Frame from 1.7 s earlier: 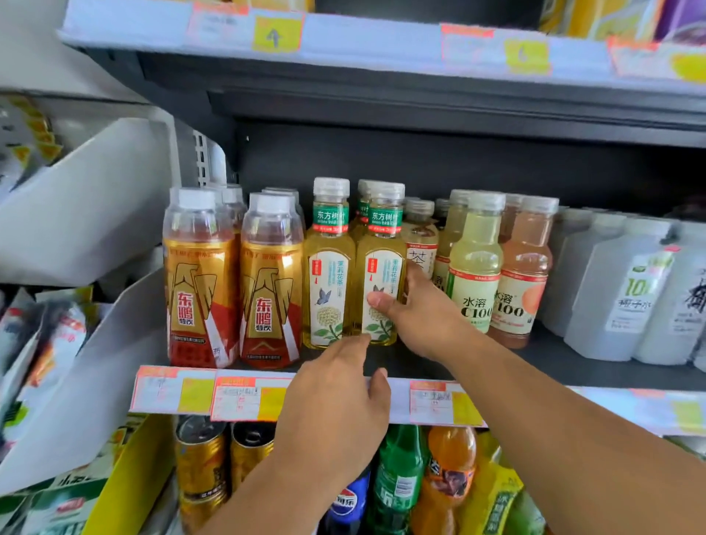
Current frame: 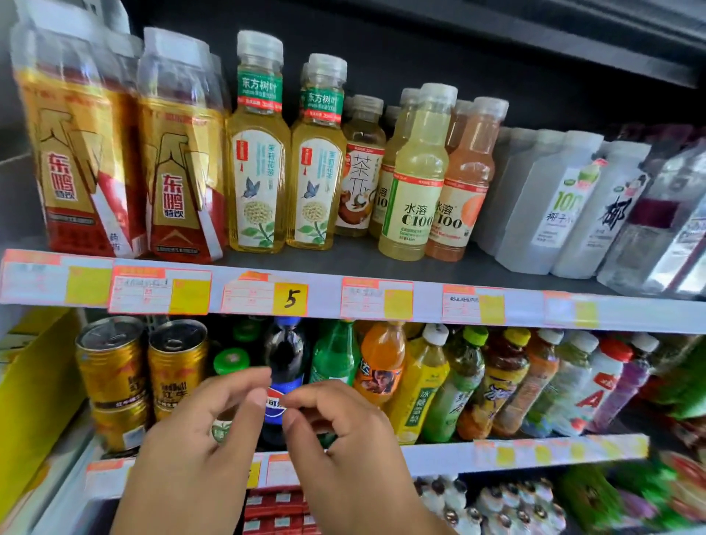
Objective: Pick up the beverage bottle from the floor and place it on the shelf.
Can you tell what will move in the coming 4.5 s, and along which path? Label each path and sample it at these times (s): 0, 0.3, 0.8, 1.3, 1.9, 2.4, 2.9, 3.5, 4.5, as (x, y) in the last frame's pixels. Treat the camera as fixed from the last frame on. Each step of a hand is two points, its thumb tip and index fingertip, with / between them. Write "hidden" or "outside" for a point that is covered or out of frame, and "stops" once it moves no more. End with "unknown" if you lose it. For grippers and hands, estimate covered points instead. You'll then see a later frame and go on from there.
Cha Pi fruit tea bottle: hidden hidden outside outside outside outside outside (428, 174) (388, 175)
left hand: (277, 385)/(287, 355) (288, 418)/(290, 396) outside outside outside outside outside/(270, 454) (466, 354)/(384, 243) (354, 246)/(364, 217)
right hand: (284, 416)/(274, 399) (285, 439)/(270, 430) outside outside outside outside (260, 507)/(268, 452) (426, 51)/(424, 76) (346, 212)/(394, 204)

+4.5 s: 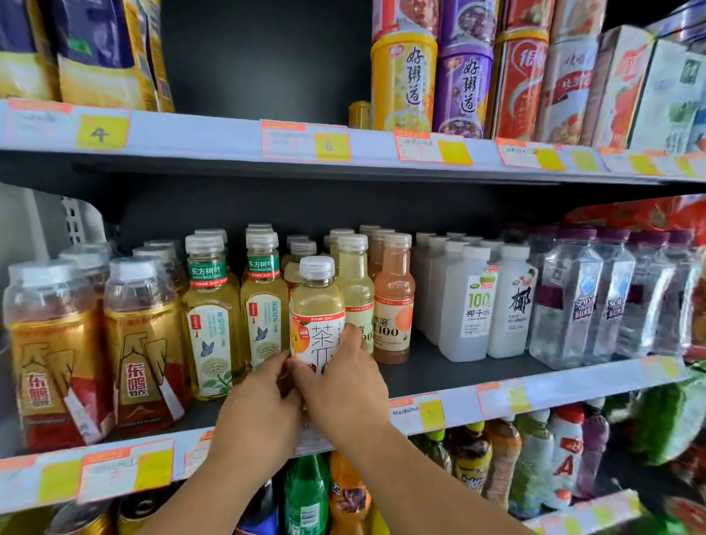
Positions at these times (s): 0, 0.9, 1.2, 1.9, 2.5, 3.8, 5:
Cha Pi fruit tea bottle: (317, 325) (318, 326) (315, 316) (315, 307) (310, 289) stops
left hand: (299, 387)/(307, 355) (297, 378)/(304, 353) (292, 366)/(295, 367) (293, 379)/(295, 375) (300, 387)/(304, 381) outside outside/(297, 525)
right hand: (290, 356)/(333, 334) (287, 356)/(331, 339) (289, 345)/(331, 339) (296, 350)/(328, 357) (326, 390)/(331, 374) outside (270, 439)/(302, 369)

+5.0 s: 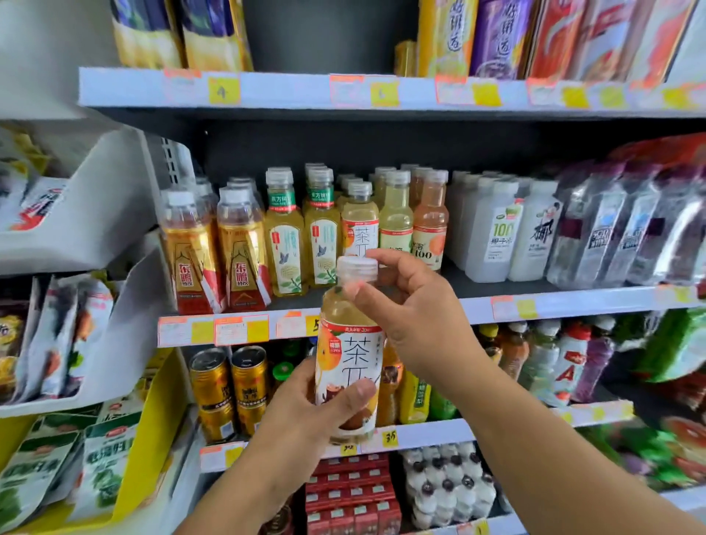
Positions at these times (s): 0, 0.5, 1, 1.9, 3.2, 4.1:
Cha Pi fruit tea bottle: (350, 353) (345, 345) (345, 301) (376, 250) (369, 240) hidden
left hand: (372, 380)/(358, 348) (369, 373)/(359, 346) (367, 348)/(359, 313) (361, 298)/(355, 242) (350, 295)/(348, 249) (370, 491)/(377, 485)
right hand: (346, 288)/(361, 257) (329, 326)/(364, 268) (351, 298)/(360, 266) (353, 276)/(381, 257) (351, 257)/(383, 257) outside

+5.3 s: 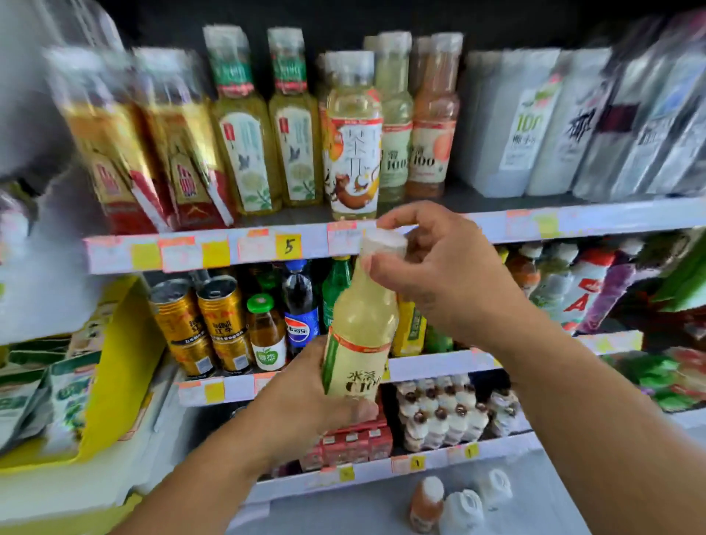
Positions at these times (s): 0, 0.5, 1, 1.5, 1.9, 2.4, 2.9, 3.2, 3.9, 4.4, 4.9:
jasmine tea bottle with green neck label: (296, 127) (296, 127) (296, 127) (296, 127) (296, 127) (297, 146) (301, 141) (300, 140) (300, 140) (301, 143) (299, 147)
jasmine tea bottle with green neck label: (245, 132) (245, 132) (245, 132) (245, 132) (245, 132) (245, 132) (245, 132) (250, 129) (247, 147) stops
pale yellow C100 drink bottle: (362, 325) (387, 246) (422, 226) (420, 130) (417, 133) (409, 133) stops
left hand: (375, 412)/(360, 348) (412, 351)/(390, 279) (445, 291)/(433, 239) (297, 86)/(295, 73) (320, 50)/(275, 21) (322, 40)/(298, 34) (325, 35)/(298, 22) (250, 41)/(236, 32) (291, 22)/outside (321, 38)/(307, 38) (320, 34)/(310, 36)
right hand: (363, 263)/(375, 234) (380, 132)/(405, 100) (395, 221)/(430, 166) (400, 135)/(440, 80) (392, 167)/(444, 95) (379, 182)/(438, 114) (361, 191)/(436, 115) (363, 192)/(438, 117) (363, 193)/(437, 120) stops

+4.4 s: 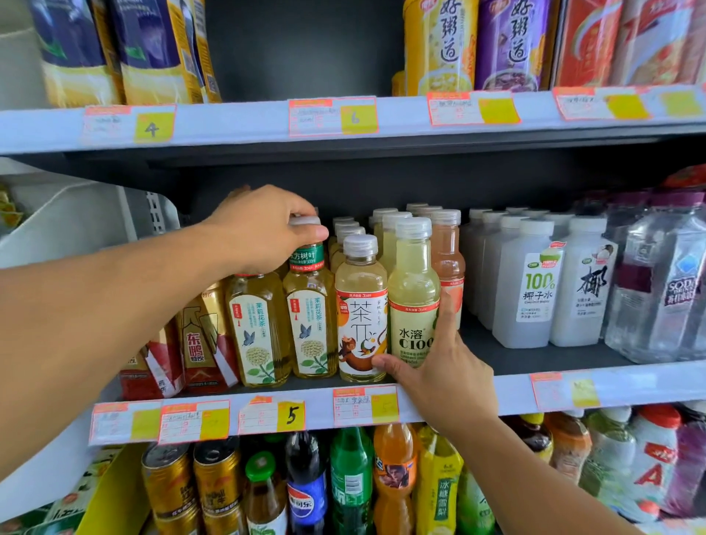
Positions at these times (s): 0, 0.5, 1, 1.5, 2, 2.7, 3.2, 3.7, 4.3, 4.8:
pink-orange C100 drink bottle: hidden hidden hidden hidden hidden outside outside outside (517, 474) (505, 301)
left hand: (330, 226)/(320, 221) (329, 225)/(322, 221) (331, 251)/(294, 217) (304, 200)/(281, 219) (285, 207)/(259, 229) outside outside outside outside/(504, 464) (482, 414)/(446, 351)
right hand: (371, 356)/(444, 284) (371, 356)/(444, 285) (372, 355)/(443, 285) (371, 359)/(442, 287) (368, 360)/(442, 286) outside outside outside (465, 492)/(473, 398) (456, 307)/(492, 263)

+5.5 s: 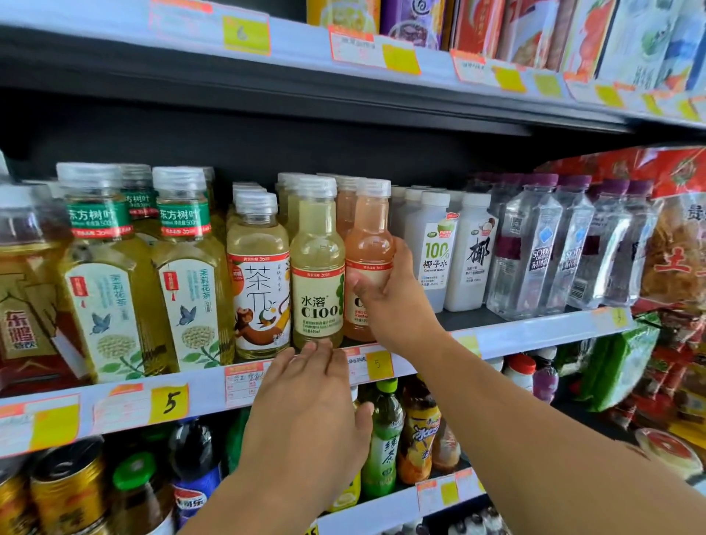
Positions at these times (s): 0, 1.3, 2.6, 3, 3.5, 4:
white 100% coconut water bottle: hidden outside (399, 466) (425, 401) (432, 334) (469, 259)
left hand: (379, 386)/(350, 319) outside outside/(407, 455) (473, 491)/(439, 420) (454, 407)/(450, 362) (451, 343)/(436, 273)
right hand: (349, 272)/(378, 237) outside (406, 397)/(405, 369) (425, 285)/(443, 273) (421, 372)/(453, 340) (449, 284)/(477, 271)

